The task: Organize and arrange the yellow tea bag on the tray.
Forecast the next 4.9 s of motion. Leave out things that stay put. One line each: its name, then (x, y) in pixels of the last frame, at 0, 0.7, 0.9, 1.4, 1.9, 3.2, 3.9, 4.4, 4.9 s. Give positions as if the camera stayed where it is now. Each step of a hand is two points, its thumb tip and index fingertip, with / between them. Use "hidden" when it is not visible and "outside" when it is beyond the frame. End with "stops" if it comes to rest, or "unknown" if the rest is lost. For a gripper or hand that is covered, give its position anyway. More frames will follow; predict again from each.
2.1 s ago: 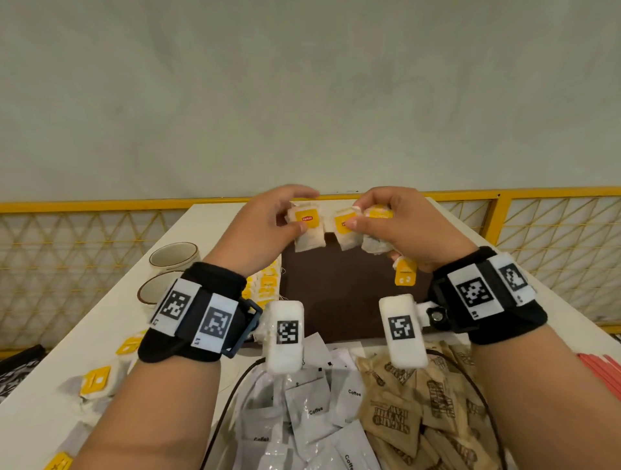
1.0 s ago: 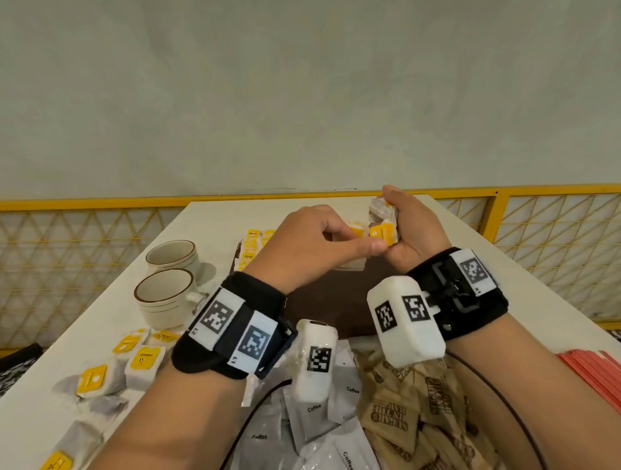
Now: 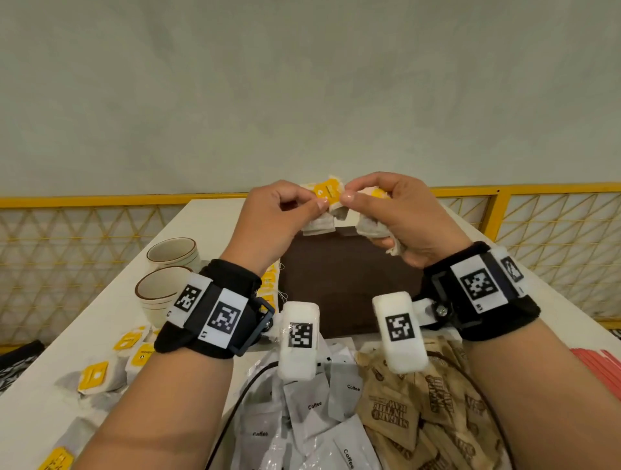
stack of yellow-tagged tea bags: (325, 207) (332, 224) (336, 225) (338, 231) (350, 236) (320, 228) (339, 216) (355, 237) (339, 230)
left hand: (324, 200)/(324, 203) (325, 219)/(325, 191) (322, 215)/(323, 190) (317, 213)/(348, 222) (364, 216)/(332, 238) (312, 211)/(327, 210) (328, 206)/(324, 197) (367, 219)/(353, 240) (337, 224)/(331, 233)
right hand: (343, 194)/(347, 195) (337, 213)/(340, 206) (340, 213)/(338, 196) (342, 202)/(344, 206) (354, 195)/(338, 190) (367, 183)/(369, 167) (333, 203)/(339, 183) (351, 189)/(351, 187) (364, 183)/(368, 179)

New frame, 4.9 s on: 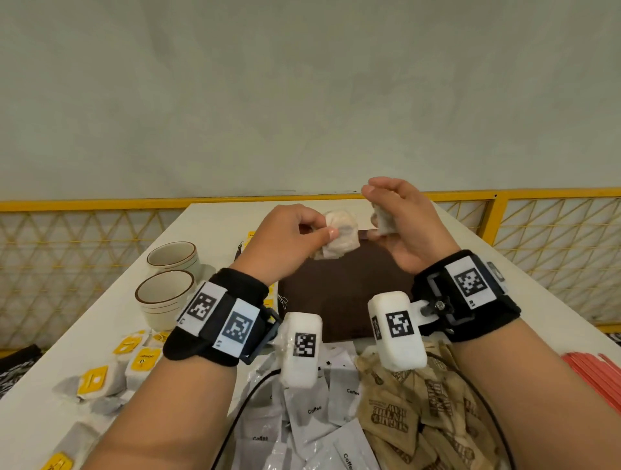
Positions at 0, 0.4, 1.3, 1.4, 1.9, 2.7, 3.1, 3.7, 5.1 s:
stack of yellow-tagged tea bags: (339, 235) (339, 245) (338, 250) (339, 249) (338, 240) (334, 225) stops
left hand: (336, 228)/(331, 238) (339, 238)/(340, 240) (348, 241)/(342, 245) (337, 233)/(339, 242) (331, 229)/(331, 234) (324, 217)/(314, 204) (323, 211)/(312, 203) (321, 207)/(314, 202) (327, 198)/(316, 233)
right hand: (363, 188)/(367, 184) (345, 231)/(331, 218) (353, 225)/(352, 229) (353, 224)/(352, 228) (344, 228)/(348, 226) (339, 216)/(347, 213) (339, 207)/(348, 212) (335, 215)/(351, 208) (338, 218)/(332, 216)

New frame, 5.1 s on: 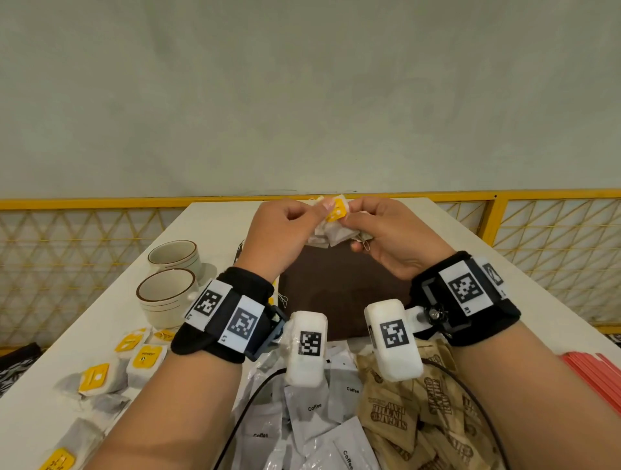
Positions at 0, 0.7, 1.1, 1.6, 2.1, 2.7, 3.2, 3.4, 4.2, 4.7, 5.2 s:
stack of yellow-tagged tea bags: (331, 222) (319, 227) (329, 225) (313, 216) (298, 222) (295, 237) (289, 236) (290, 236) (288, 241) stops
tea bag with yellow TEA tag: hidden (370, 217) (346, 216) hidden hidden (301, 246) (300, 250) stops
left hand: (328, 198)/(317, 233) (317, 214)/(316, 228) (318, 218)/(318, 227) (310, 213)/(306, 214) (289, 223)/(291, 222) (289, 231)/(292, 228) (288, 224)/(292, 224) (287, 223)/(292, 223) (283, 219)/(281, 215) (286, 228)/(284, 225) (288, 237)/(288, 228)
right hand: (338, 218)/(332, 216) (358, 202)/(371, 204) (346, 219)/(342, 190) (320, 215)/(322, 205) (305, 217)/(303, 211) (298, 241)/(299, 234) (309, 236)/(304, 230) (306, 234)/(299, 228) (302, 233)/(304, 230) (307, 235)/(303, 233) (315, 251)/(302, 244)

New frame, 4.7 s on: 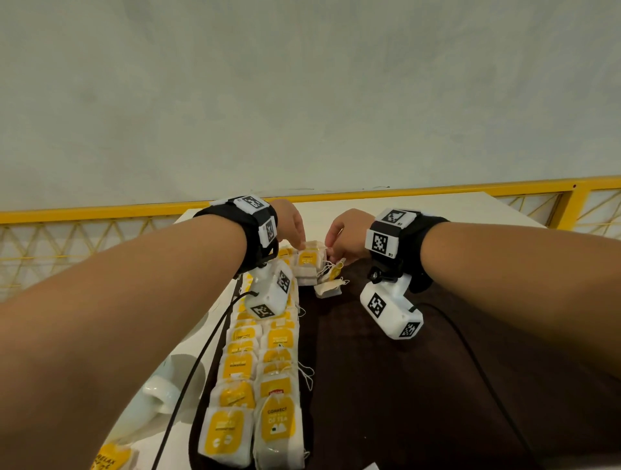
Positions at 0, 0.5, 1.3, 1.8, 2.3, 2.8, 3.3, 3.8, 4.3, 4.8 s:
stack of yellow-tagged tea bags: (310, 263) (308, 265) (312, 275) (316, 286) (319, 285) (315, 284) (313, 281) stops
tea bag with yellow TEA tag: (330, 281) (330, 281) (326, 302) (330, 321) stops
left hand: (304, 243)/(302, 239) (309, 259)/(307, 244) (313, 267)/(310, 258) (316, 274)/(315, 262) (314, 292)/(318, 270) (311, 268)/(312, 264) (306, 267)/(308, 262) (307, 258)/(296, 253) (300, 256)/(292, 251) (303, 245)/(287, 240)
right hand: (336, 254)/(330, 251) (350, 279)/(330, 269) (342, 297)/(328, 283) (339, 302)/(328, 300) (349, 306)/(335, 310) (330, 290)/(323, 287) (336, 293)/(331, 287) (327, 267)/(326, 265) (328, 257)/(327, 257) (335, 251)/(333, 254)

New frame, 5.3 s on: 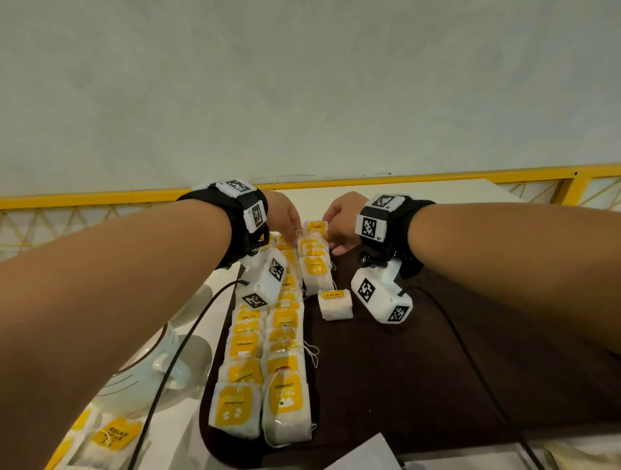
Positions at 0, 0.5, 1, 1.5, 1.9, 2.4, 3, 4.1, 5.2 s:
tea bag with yellow TEA tag: (335, 304) (335, 304) (335, 304) (322, 298) (319, 285) (316, 289) (317, 289) (311, 287) (311, 287)
left hand: (299, 241)/(299, 234) (299, 227)/(295, 222) (305, 238)/(291, 237) (308, 255)/(301, 250) (308, 242)/(293, 243) (301, 243)/(289, 243) (308, 253)/(293, 250) unknown
right hand: (328, 243)/(322, 231) (333, 230)/(330, 238) (338, 284)/(344, 277) (331, 300)/(328, 272) (332, 294)/(331, 268) (326, 277)/(327, 266) (321, 292)/(329, 278) (329, 252)/(326, 242) outside

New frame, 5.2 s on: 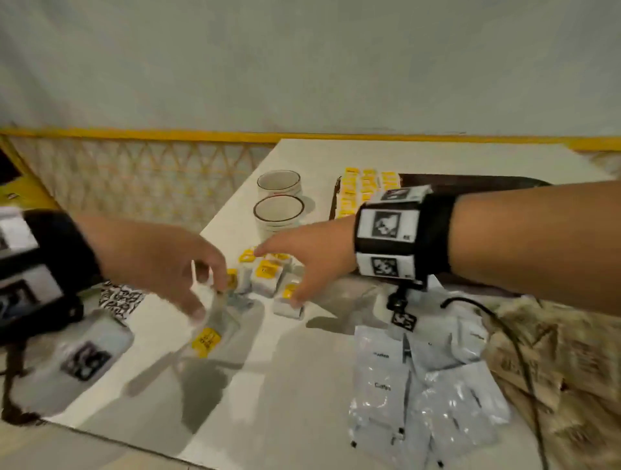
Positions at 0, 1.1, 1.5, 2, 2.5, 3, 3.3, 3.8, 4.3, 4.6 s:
small bunch of yellow-tagged tea bags: (213, 332) (207, 316) (214, 307) (218, 312) (243, 332) (252, 335) (246, 348) (249, 343) (447, 93) (458, 124)
large bunch of yellow-tagged tea bags: (267, 274) (262, 283) (252, 295) (273, 267) (276, 296) (325, 278) (297, 320) (353, 218) (521, 108) (505, 132)
left hand: (202, 334)/(227, 304) (216, 327)/(210, 302) (219, 300)/(211, 288) (221, 309)/(214, 295) (238, 350)/(247, 302) (242, 328)/(243, 326) (256, 368)/(278, 315) (262, 352)/(263, 317) (461, 75)/(463, 81) (473, 96)/(474, 105)
right hand: (285, 299)/(251, 245) (263, 301)/(242, 280) (252, 284)/(239, 287) (280, 273)/(259, 254) (268, 304)/(253, 297) (319, 285)/(307, 284) (297, 350)/(286, 313) (329, 231)/(328, 209) (521, 90)/(527, 78) (500, 112)/(508, 110)

